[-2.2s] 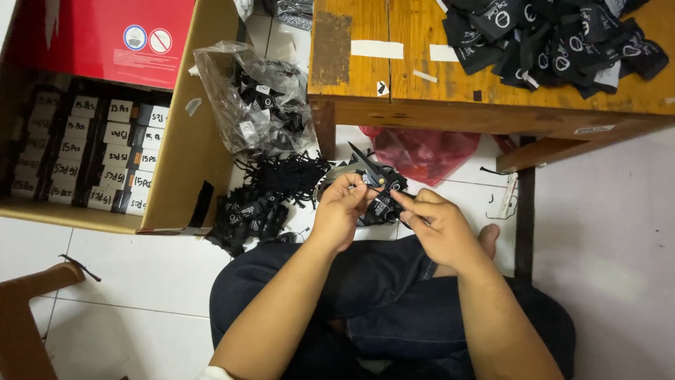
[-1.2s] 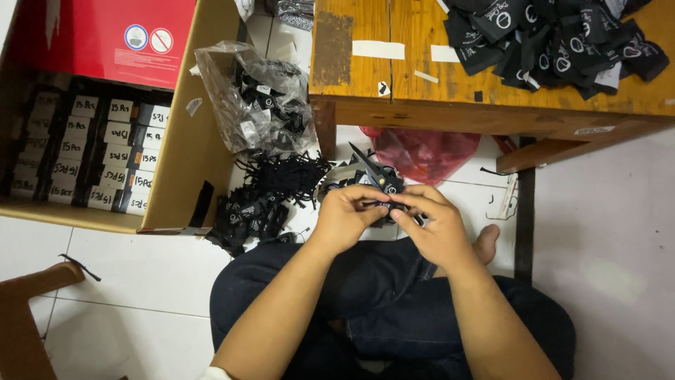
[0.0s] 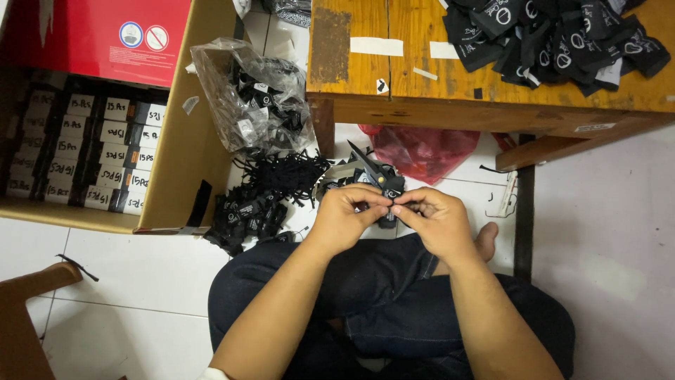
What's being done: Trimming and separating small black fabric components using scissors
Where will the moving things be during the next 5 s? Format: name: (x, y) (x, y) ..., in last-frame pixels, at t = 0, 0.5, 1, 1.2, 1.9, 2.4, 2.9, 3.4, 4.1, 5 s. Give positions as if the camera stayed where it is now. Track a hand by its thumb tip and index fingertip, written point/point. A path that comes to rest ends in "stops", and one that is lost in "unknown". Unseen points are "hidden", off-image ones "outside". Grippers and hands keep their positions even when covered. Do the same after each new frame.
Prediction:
bundle of black fabric labels: (384, 204) (386, 206) (387, 199) (388, 198) (389, 198) (387, 198) (390, 202) (387, 199) (391, 191) (384, 202)
left hand: (386, 213)/(388, 204) (399, 218)/(395, 197) (394, 209)/(391, 189) (391, 207)/(391, 190) (386, 201)/(383, 195) (397, 202)/(392, 191) (393, 201)/(400, 198) (391, 202)/(397, 206) (393, 210)/(386, 185) (386, 203)/(380, 172)

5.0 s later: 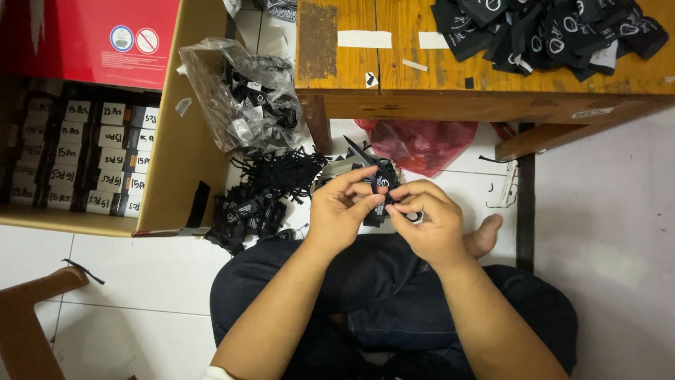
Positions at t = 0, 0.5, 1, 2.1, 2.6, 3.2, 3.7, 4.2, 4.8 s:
bundle of black fabric labels: (380, 198) (377, 203) (379, 207) (377, 214) (377, 205) (387, 200) (394, 198) (395, 199) (400, 197)
left hand: (382, 199)/(375, 169) (376, 195)/(369, 175) (382, 203)/(370, 171) (376, 230)/(370, 208) (381, 205)/(374, 207) (383, 197)/(386, 195) (390, 206)/(392, 205) (390, 202)/(392, 202) (396, 210)/(399, 204)
right hand: (385, 203)/(394, 206) (387, 206)/(399, 215) (389, 205)/(396, 207) (375, 230)/(378, 209) (386, 207)/(387, 201) (394, 197)/(390, 191) (403, 201)/(393, 206) (401, 205)/(397, 201) (408, 201)/(403, 209)

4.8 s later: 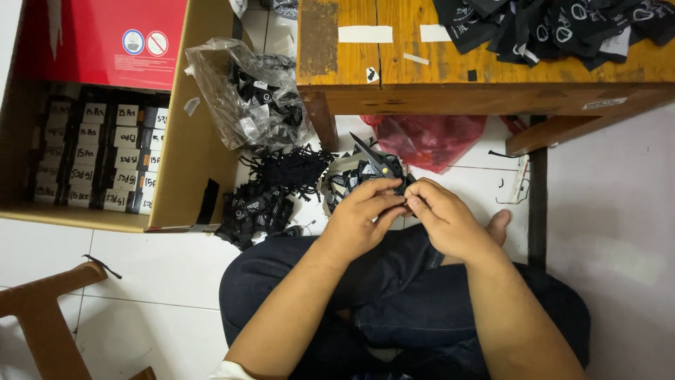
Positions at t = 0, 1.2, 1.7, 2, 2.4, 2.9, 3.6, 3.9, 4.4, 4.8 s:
bundle of black fabric labels: (404, 193) (377, 198) (388, 200) (393, 198) (397, 197) (394, 198) (388, 205) (388, 204) (395, 197) (394, 196)
left hand: (400, 206)/(403, 199) (359, 176)/(364, 179) (377, 184)/(378, 183) (378, 184)/(379, 183) (387, 205)/(389, 186) (394, 209)/(390, 197) (388, 209)/(380, 211) (389, 212)/(385, 209) (395, 214)/(387, 204) (392, 212)/(385, 201)
right hand: (413, 197)/(407, 205) (389, 205)/(381, 196) (404, 188)/(422, 169) (399, 204)/(396, 175) (404, 202)/(404, 183) (401, 204)/(404, 189) (395, 211)/(405, 190) (405, 202)/(411, 182) (399, 201)/(405, 192) (401, 199)/(400, 191)

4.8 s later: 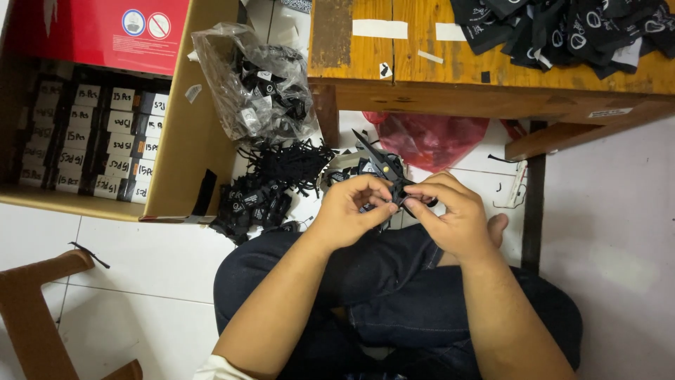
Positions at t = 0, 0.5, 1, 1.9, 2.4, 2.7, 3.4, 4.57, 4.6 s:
bundle of black fabric labels: (399, 194) (399, 195) (403, 201) (397, 209) (399, 209) (389, 200) (392, 203) (392, 208) (392, 208)
left hand: (395, 210)/(389, 198) (392, 208)/(390, 194) (393, 210)/(393, 197) (389, 232)/(393, 204) (395, 223)/(397, 206) (388, 213)/(391, 198) (392, 210)/(390, 199) stops
right hand: (406, 197)/(406, 189) (406, 198)/(406, 188) (404, 204)/(408, 201) (403, 212)/(410, 209) (405, 212)/(403, 198) (412, 205)/(414, 198) (400, 214)/(404, 191) (399, 214)/(405, 210) (399, 215)/(405, 212)

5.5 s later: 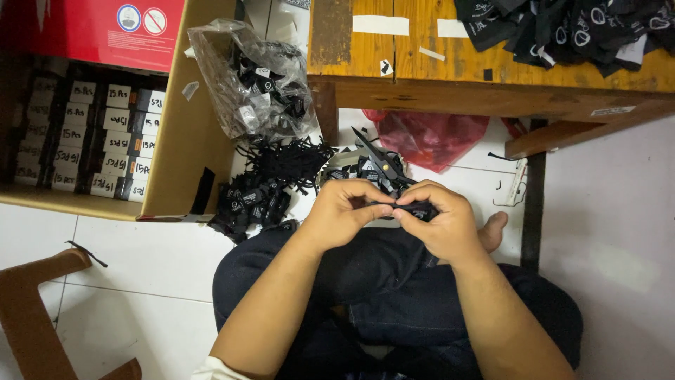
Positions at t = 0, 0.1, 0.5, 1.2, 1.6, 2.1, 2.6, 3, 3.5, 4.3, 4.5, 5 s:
bundle of black fabric labels: (401, 207) (404, 209) (405, 209) (401, 192) (391, 189) (387, 194) (352, 200) (255, 197) (238, 202) hidden hidden hidden
left hand: (389, 214)/(389, 205) (391, 215)/(392, 206) (393, 214)/(393, 205) (398, 204)/(386, 187) (394, 201)/(384, 181) (376, 195)/(381, 180) (346, 206)/(341, 194) (235, 210)/(232, 196) (223, 218)/(226, 210) (301, 199)/(300, 179) (297, 189)/(299, 173) (304, 180)/(309, 174)
right hand: (391, 214)/(399, 205) (392, 213)/(400, 205) (398, 210)/(403, 204) (400, 193)/(404, 174) (393, 198)/(395, 182) (386, 209)/(393, 175) (361, 210)/(366, 192) (274, 193)/(278, 181) (259, 196)/(251, 185) (359, 211)/(345, 193) (345, 196)/(334, 185) (352, 191)/(341, 180)

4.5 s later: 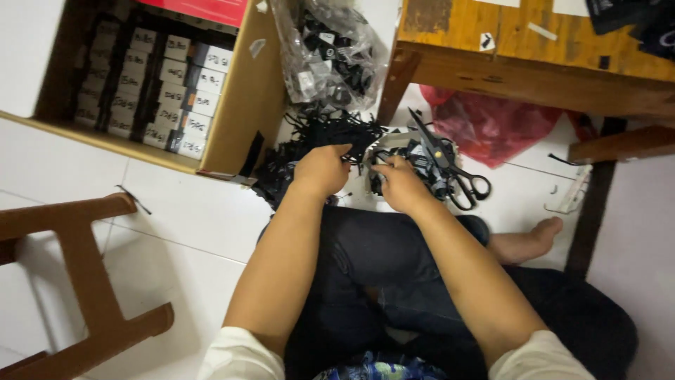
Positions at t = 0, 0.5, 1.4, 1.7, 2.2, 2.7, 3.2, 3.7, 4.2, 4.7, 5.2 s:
black fabric label with white logo: hidden (388, 166) (411, 156) (380, 121) (378, 142) (385, 146) (410, 159) (405, 160) (412, 153) (407, 149) (404, 146)
black fabric label with white logo: hidden hidden hidden hidden hidden (407, 169) (423, 161) (413, 163) (414, 153) (410, 149) (406, 147)
left hand: (346, 167)/(347, 151) (355, 159)/(359, 154) (401, 170)/(398, 142) (373, 139)/(381, 135) (381, 152)/(387, 143) (384, 161)/(388, 143) (408, 158)/(409, 168) (402, 165)/(397, 151) (404, 161)/(401, 148) (401, 154)/(396, 144) (400, 159)/(397, 136)
right hand: (385, 182)/(375, 169) (398, 178)/(388, 165) (429, 159)/(425, 143) (402, 183)/(398, 176) (394, 200)/(385, 190) (408, 172)/(412, 156) (415, 171)/(429, 155) (408, 172)/(426, 165) (414, 169)/(420, 146) (409, 165)/(422, 137) (408, 163)/(414, 149)

